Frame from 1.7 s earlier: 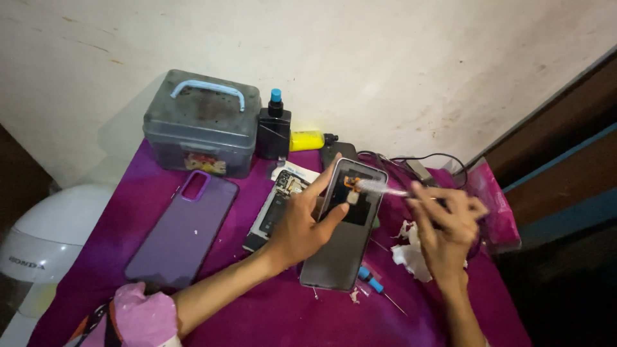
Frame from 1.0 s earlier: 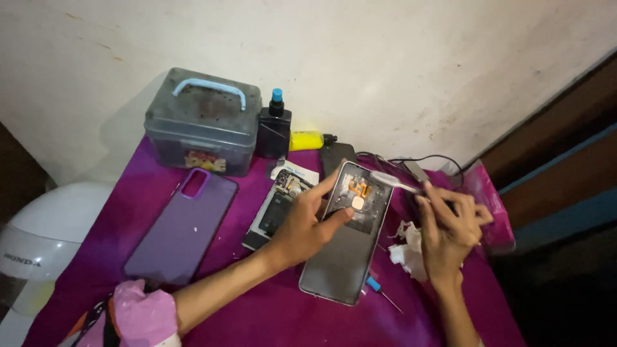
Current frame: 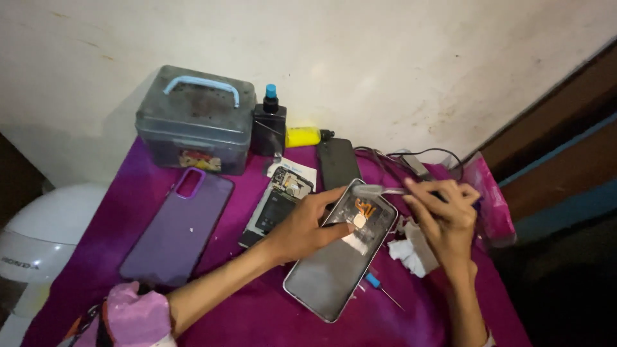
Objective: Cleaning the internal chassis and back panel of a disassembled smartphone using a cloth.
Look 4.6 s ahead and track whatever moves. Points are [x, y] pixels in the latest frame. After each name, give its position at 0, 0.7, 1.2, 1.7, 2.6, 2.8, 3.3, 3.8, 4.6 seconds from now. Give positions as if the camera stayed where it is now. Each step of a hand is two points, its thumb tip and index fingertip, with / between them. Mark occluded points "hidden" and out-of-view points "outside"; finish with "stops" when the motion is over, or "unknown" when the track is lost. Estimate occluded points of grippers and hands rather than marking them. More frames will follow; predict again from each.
silver smartphone back panel: [340, 251] [340, 246] [342, 219] [319, 183] [315, 184] [334, 210] [324, 198] [332, 218] [339, 222]
blue and white toothbrush: [409, 192] [390, 201] [382, 212] [372, 225] [376, 236] [393, 197] [373, 250] [390, 200] [377, 218]
left hand: [356, 233]/[364, 196] [337, 192]/[349, 192] [323, 178]/[337, 163] [292, 159]/[292, 145] [304, 165]/[309, 147] [327, 185]/[336, 163] [315, 179]/[317, 152] [326, 191]/[338, 170] [326, 185]/[327, 173]
right hand: [404, 200]/[404, 189] [384, 209]/[383, 196] [370, 223]/[370, 202] [363, 240]/[360, 220] [385, 242]/[370, 227] [398, 220]/[392, 205] [382, 258]/[370, 252] [393, 224]/[383, 219] [382, 225]/[374, 214]

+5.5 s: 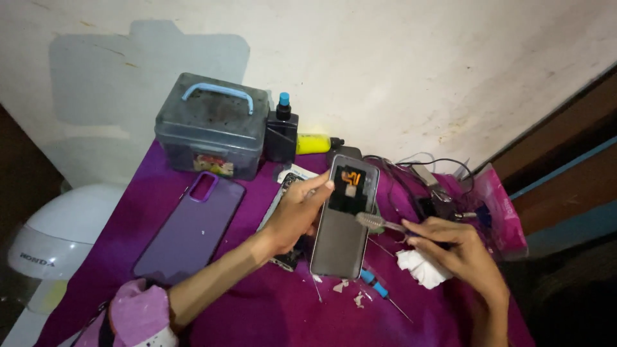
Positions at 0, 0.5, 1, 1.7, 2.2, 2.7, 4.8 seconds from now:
silver smartphone back panel: [344, 218] [351, 238] [351, 248] [344, 217] [341, 208] [337, 203] [337, 208]
blue and white toothbrush: [409, 231] [409, 211] [405, 218] [374, 259] [394, 241] [391, 218] [385, 253]
left hand: [331, 184]/[331, 167] [344, 198]/[348, 185] [347, 204]/[363, 200] [323, 181]/[321, 171] [316, 176]/[313, 165] [313, 170]/[313, 160] [321, 175]/[322, 169]
right hand: [412, 242]/[403, 219] [413, 224]/[413, 200] [399, 230]/[395, 208] [376, 265]/[363, 246] [393, 258]/[383, 238] [396, 237]/[388, 215] [514, 304]/[527, 285]

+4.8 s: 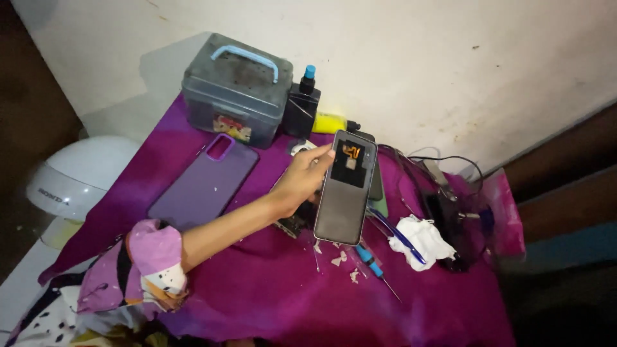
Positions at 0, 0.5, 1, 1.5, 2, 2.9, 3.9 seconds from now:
silver smartphone back panel: [345, 189] [341, 194] [339, 186] [345, 197] [350, 209] [353, 193] [357, 188]
blue and white toothbrush: [390, 229] [387, 226] [436, 197] [405, 187] [394, 184] [385, 205] [387, 212]
left hand: [333, 154]/[334, 149] [327, 156]/[326, 147] [321, 148]/[322, 140] [334, 153]/[356, 158] [342, 165]/[324, 185] [334, 156]/[333, 147] [338, 153]/[342, 143]
right hand: [513, 287]/[529, 270] [383, 236]/[388, 216] [443, 221]/[446, 199] [413, 209]/[412, 184] [403, 204]/[399, 178] [400, 218]/[386, 200] [405, 227]/[395, 208]

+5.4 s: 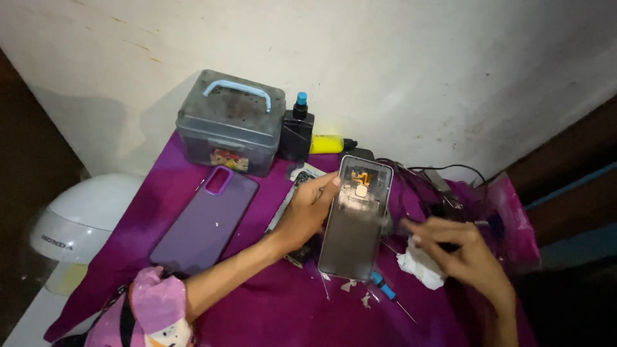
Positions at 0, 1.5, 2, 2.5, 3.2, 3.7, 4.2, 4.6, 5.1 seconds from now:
silver smartphone back panel: [355, 219] [353, 235] [352, 240] [357, 242] [354, 247] [353, 242] [343, 222] [344, 225] [343, 243]
crumpled white cleaning cloth: [421, 264] [421, 254] [458, 252] [381, 241] [391, 213] [378, 227] [347, 282] [315, 286] [360, 298]
left hand: [338, 179]/[355, 177] [347, 200]/[353, 196] [347, 206]/[352, 205] [355, 215]/[360, 195] [359, 220]/[367, 197] [354, 214]/[354, 187] [336, 190]/[331, 169] [331, 194]/[336, 184] [334, 201]/[347, 231]
right hand: [415, 245]/[404, 226] [423, 278]/[409, 261] [478, 246]/[475, 230] [396, 249]/[382, 229] [397, 225]/[396, 209] [384, 245]/[384, 230] [343, 298]/[347, 281] [321, 302]/[313, 283] [346, 243]/[341, 230]

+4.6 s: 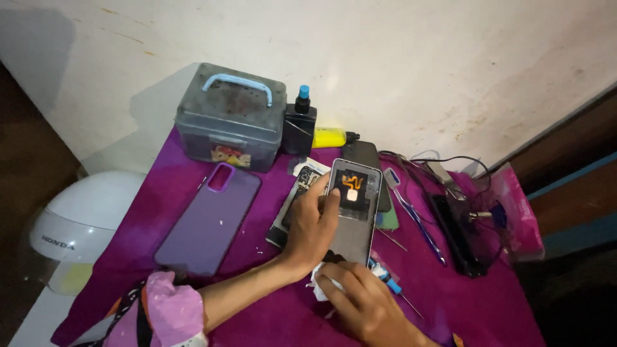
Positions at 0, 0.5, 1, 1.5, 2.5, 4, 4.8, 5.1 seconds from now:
silver smartphone back panel: [349, 220] [348, 238] [348, 221] [351, 242] [349, 226] [348, 214] [352, 234] [351, 227]
crumpled white cleaning cloth: [323, 282] [369, 293] [330, 273] [357, 216] [348, 259] [377, 298] [361, 189] [348, 215]
left hand: [336, 189]/[340, 178] [339, 196]/[352, 226] [324, 182]/[337, 215] [342, 196]/[340, 230] [330, 185]/[325, 218] [327, 181]/[323, 213] [344, 198]/[354, 227] [333, 192]/[349, 218]
right hand: [328, 298]/[320, 279] [352, 238]/[347, 225] [337, 273]/[327, 256] [378, 219]/[358, 213] [370, 269]/[351, 259] [375, 300]/[375, 293] [367, 192]/[358, 190] [347, 226]/[339, 220]

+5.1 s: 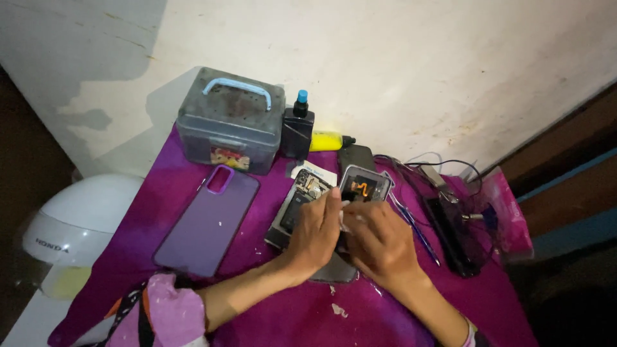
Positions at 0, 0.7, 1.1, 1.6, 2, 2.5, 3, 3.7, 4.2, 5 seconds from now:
silver smartphone back panel: [347, 227] [351, 228] [348, 230] [352, 231] [352, 238] [324, 223] [331, 235] [331, 229] [332, 219] [339, 209]
crumpled white cleaning cloth: [345, 216] [385, 191] [350, 207] [369, 201] [411, 212] [367, 205] [384, 191] [386, 191] [388, 210] [380, 216]
left hand: [330, 193]/[346, 220] [336, 197]/[341, 226] [337, 197]/[344, 229] [336, 199]/[341, 232] [346, 198]/[347, 201] [313, 170]/[371, 204] [348, 197]/[367, 212] [359, 188]/[375, 204] [354, 191]/[366, 203] [327, 162]/[356, 179]
right hand: [344, 226]/[336, 221] [387, 191]/[387, 187] [359, 216]/[347, 211] [374, 211]/[370, 203] [411, 196]/[414, 195] [368, 212]/[368, 202] [383, 195]/[383, 193] [386, 196]/[383, 193] [386, 196]/[386, 195] [374, 215]/[373, 205]

